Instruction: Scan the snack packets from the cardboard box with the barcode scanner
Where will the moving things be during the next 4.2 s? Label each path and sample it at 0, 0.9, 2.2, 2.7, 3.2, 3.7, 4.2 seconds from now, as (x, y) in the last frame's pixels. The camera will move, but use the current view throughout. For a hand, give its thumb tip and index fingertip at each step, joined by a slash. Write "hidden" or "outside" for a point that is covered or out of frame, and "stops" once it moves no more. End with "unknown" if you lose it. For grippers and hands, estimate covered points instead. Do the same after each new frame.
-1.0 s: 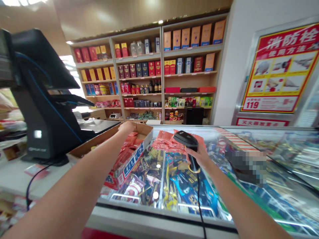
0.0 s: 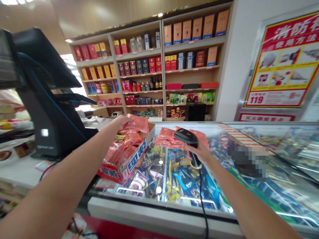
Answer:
black barcode scanner: (189, 141) (181, 148) (212, 132) (208, 132) (206, 134) (200, 135) (189, 143)
pink snack packet: (137, 123) (162, 135) (167, 128) (167, 128) (167, 128) hidden hidden
pink snack packet: hidden (132, 136) (132, 136) (142, 138) (154, 139) (168, 141) (167, 144)
left hand: (134, 117)/(131, 115) (161, 135)/(160, 136) (161, 123)/(158, 119) unknown
right hand: (184, 147)/(185, 146) (178, 157)/(178, 155) (209, 129)/(206, 132) (204, 132)/(202, 133) (202, 132)/(200, 134) (195, 139)/(195, 141) (187, 152)/(187, 148)

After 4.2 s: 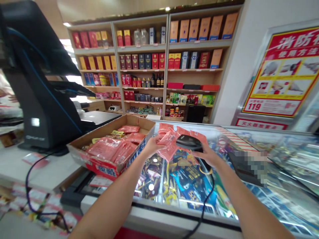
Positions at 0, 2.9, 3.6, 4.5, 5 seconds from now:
black barcode scanner: (192, 145) (210, 136) (192, 143) (197, 140) (201, 139)
pink snack packet: (168, 144) (184, 133) hidden hidden hidden
pink snack packet: (129, 129) hidden (166, 134) (163, 133) (169, 119)
right hand: (189, 154)/(189, 150) (202, 137)/(202, 141) (188, 148)/(186, 146) (192, 143)/(192, 144) (195, 141)/(195, 145)

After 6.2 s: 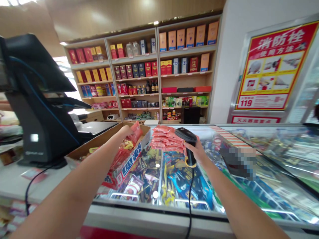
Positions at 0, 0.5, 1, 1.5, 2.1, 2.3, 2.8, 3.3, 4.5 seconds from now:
black barcode scanner: (188, 141) (188, 140) (182, 146) (186, 142) (207, 132) (208, 132) (205, 133) (195, 138) (180, 170)
pink snack packet: (149, 141) (160, 141) (161, 144) (161, 145) (173, 126) (177, 126) (175, 130) (175, 130) hidden
pink snack packet: (102, 156) (102, 156) (102, 156) (102, 156) (102, 156) (102, 156) (102, 156) (102, 155) (156, 153)
right hand: (182, 143)/(184, 145) (184, 144)/(184, 145) (178, 153)/(176, 150) (182, 145)/(181, 145) (205, 131)/(200, 134) (206, 131)/(201, 134) (202, 132)/(198, 134) (191, 137)/(190, 139) (174, 173)/(177, 177)

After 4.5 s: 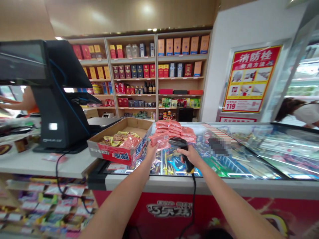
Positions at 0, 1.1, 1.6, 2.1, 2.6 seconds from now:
black barcode scanner: (181, 147) (214, 146) (215, 146) (205, 141) (188, 140)
pink snack packet: (160, 139) hidden hidden (189, 128) (189, 128)
right hand: (177, 149)/(179, 153) (212, 143)/(209, 145) (213, 143)/(210, 146) (202, 139)/(200, 142) (185, 140)/(184, 142)

